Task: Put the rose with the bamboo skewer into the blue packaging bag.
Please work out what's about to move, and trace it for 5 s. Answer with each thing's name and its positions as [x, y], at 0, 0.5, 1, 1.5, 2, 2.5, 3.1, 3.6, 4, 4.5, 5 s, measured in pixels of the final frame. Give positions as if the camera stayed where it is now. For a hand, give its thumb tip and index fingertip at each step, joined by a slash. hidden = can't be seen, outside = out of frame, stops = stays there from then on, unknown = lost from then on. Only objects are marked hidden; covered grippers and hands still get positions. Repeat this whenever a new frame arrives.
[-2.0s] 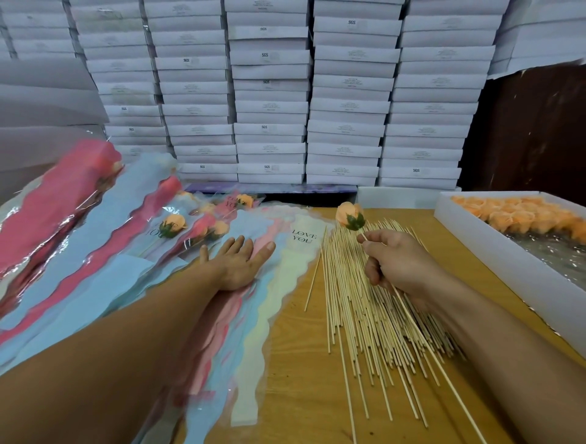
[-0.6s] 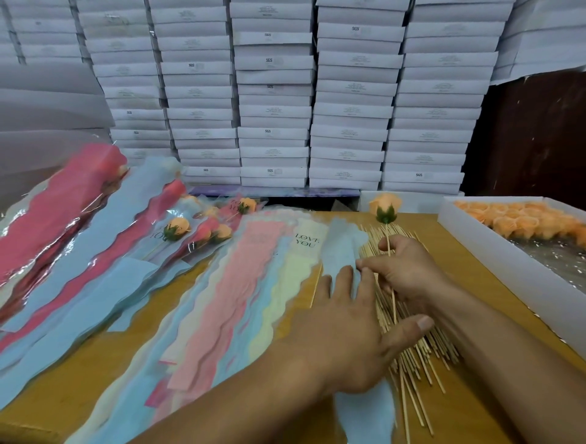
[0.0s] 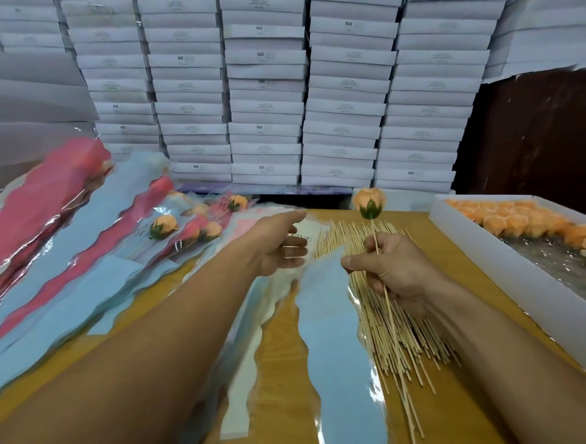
orange rose on a bamboo skewer: [369, 203] [370, 181] [364, 204] [352, 213] [371, 209] [366, 215] [358, 210] [370, 167] [376, 167] [364, 183] [334, 198]
blue packaging bag: [337, 348] [329, 331] [331, 324] [325, 330] [324, 337] [321, 337] [295, 355] [306, 368] [318, 365] [325, 360] [335, 340]
left hand: [305, 215]/[301, 231] [306, 226]/[309, 246] [289, 243]/[291, 230] [294, 246]/[295, 232] [303, 250]/[303, 243] [303, 247]/[303, 241] [303, 267]/[306, 261] [312, 303]/[334, 300] [315, 301]/[334, 299] [322, 284]/[336, 282] [316, 256]/[326, 253]
right hand: [341, 259]/[358, 247] [341, 243]/[365, 234] [341, 261]/[366, 248] [330, 261]/[354, 260] [340, 265]/[363, 252] [338, 269]/[360, 255] [360, 227]/[363, 250] [364, 199]/[355, 198] [367, 197]/[360, 203] [352, 214]/[348, 220] [329, 238]/[314, 246]

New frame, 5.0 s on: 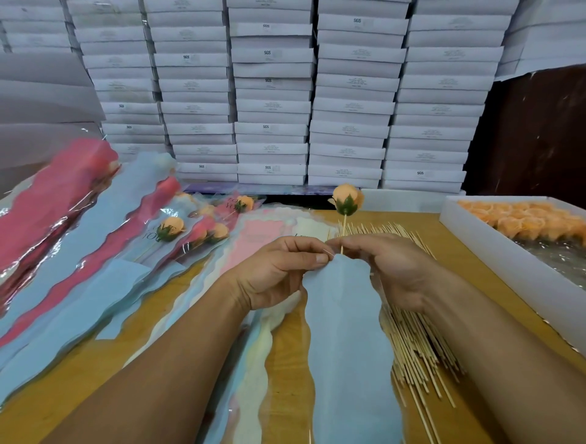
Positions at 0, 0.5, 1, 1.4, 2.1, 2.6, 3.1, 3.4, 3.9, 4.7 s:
orange rose on a bamboo skewer: [346, 200] [348, 202] [362, 222] [344, 246] hidden hidden hidden hidden hidden hidden
blue packaging bag: [348, 348] [339, 350] [323, 362] [338, 361] [332, 347] [352, 353] [329, 351] [323, 348] [305, 343] [288, 341]
left hand: [327, 261]/[338, 258] [328, 261]/[339, 259] [330, 276]/[343, 274] [335, 271]/[341, 271] [331, 244]/[333, 251] [325, 231]/[333, 227] [302, 222]/[304, 228] [318, 228]/[301, 251] [337, 305]/[332, 308] [325, 304]/[323, 289]
right hand: [341, 242]/[325, 250] [333, 260]/[324, 259] [366, 218]/[365, 212] [348, 235]/[335, 232] [340, 227]/[329, 256] [342, 255]/[344, 258] [353, 246]/[352, 248] [365, 238]/[364, 242] [380, 225]/[379, 228] [383, 207]/[380, 221]

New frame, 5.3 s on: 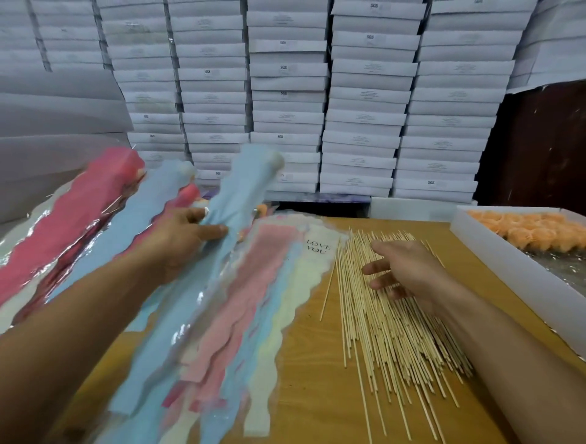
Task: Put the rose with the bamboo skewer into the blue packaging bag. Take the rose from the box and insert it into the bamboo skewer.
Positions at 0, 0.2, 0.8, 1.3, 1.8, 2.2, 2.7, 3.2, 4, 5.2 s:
blue packaging bag: [197, 275] [145, 265] [78, 281] [125, 205] [122, 205] [131, 196] [93, 253] stops
left hand: [227, 230]/[224, 227] [176, 224]/[170, 218] [102, 236]/[99, 215] [125, 246]/[123, 243] [126, 235]/[120, 230] [141, 229]/[131, 211] [327, 234]/[318, 230] [363, 256]/[357, 252] [363, 261]/[358, 258] [366, 266]/[362, 269]
right hand: [372, 240]/[368, 245] [371, 243]/[368, 248] [362, 260]/[359, 262] [361, 261]/[359, 263] [368, 255]/[364, 257] [370, 251]/[366, 254] [379, 252]/[376, 255] [379, 252]/[378, 255] [382, 253]/[379, 253] [386, 246]/[384, 250]

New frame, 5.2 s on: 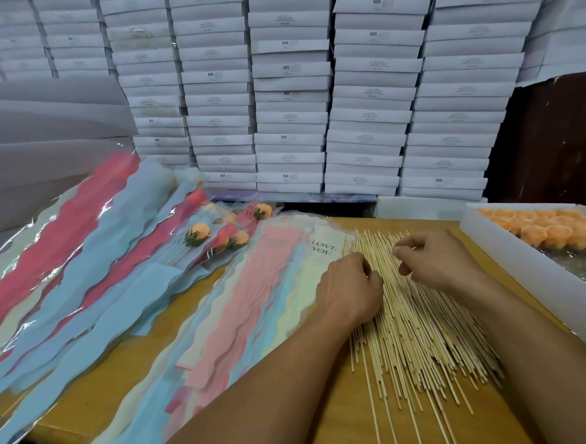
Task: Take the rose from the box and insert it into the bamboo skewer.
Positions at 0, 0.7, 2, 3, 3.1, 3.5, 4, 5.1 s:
orange rose head: hidden hidden hidden hidden hidden hidden [406, 254] [382, 257]

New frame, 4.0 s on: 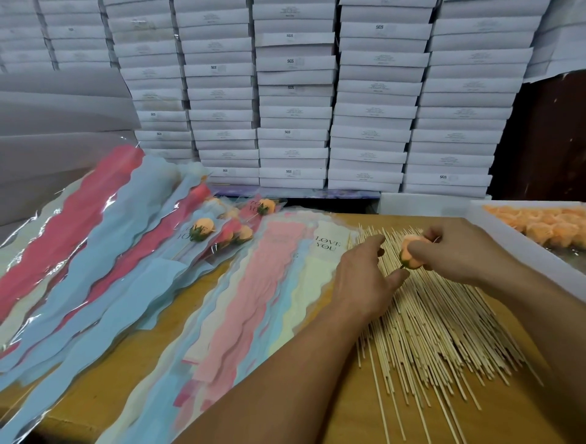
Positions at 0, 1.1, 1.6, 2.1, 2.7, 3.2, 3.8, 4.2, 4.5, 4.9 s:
orange rose head: [413, 251] [389, 254] [390, 254] [390, 255] [389, 254] [386, 252] [368, 235] [349, 231] stops
bamboo skewer: hidden hidden hidden [441, 301] [449, 319] [482, 323] [483, 334] [454, 340] [458, 347] [458, 348]
left hand: [406, 268]/[381, 232] [392, 260]/[384, 264] [394, 260]/[386, 263] [393, 261]/[385, 266] [393, 260]/[385, 264] [389, 256]/[382, 262] [374, 241]/[376, 250] [351, 229]/[361, 240] stops
right hand: [404, 249]/[415, 257] [400, 277]/[421, 291] [414, 278]/[435, 296] [425, 271]/[426, 272] [421, 259]/[419, 264] [422, 248]/[408, 251] [417, 256]/[399, 242] [399, 261]/[381, 226] [388, 268]/[368, 231] [389, 271]/[365, 233]

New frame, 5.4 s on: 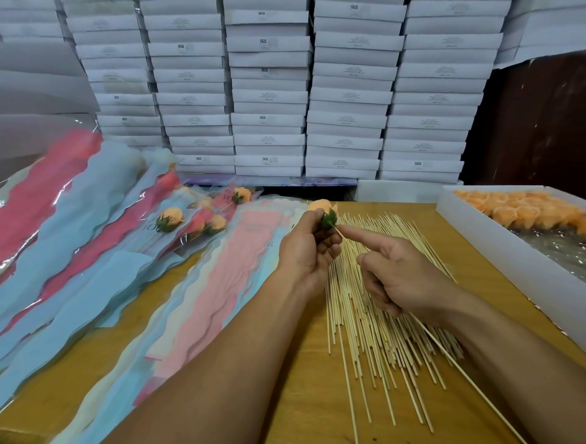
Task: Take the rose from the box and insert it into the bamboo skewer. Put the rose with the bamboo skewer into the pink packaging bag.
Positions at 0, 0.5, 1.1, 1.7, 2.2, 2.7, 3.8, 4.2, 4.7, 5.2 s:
orange rose head: [322, 213] [323, 213] [323, 213] [324, 216] [358, 202] [365, 207] [361, 209] [359, 210] stops
pink packaging bag: [217, 287] [217, 287] [217, 287] [217, 287] [217, 287] hidden [226, 281] [213, 292] [202, 292] [204, 300]
left hand: [325, 214]/[333, 222] [325, 215]/[334, 222] [326, 215]/[334, 222] [328, 222]/[332, 225] [336, 209]/[343, 228] [315, 208]/[306, 217] [239, 246]/[231, 263] [235, 241]/[226, 256] [232, 240]/[235, 244] [229, 246]/[228, 254]
right hand: [360, 257]/[336, 218] [360, 259]/[335, 219] [360, 256]/[336, 218] [356, 251]/[339, 219] [380, 240]/[367, 219] [384, 239]/[366, 230] [380, 242]/[362, 240] stops

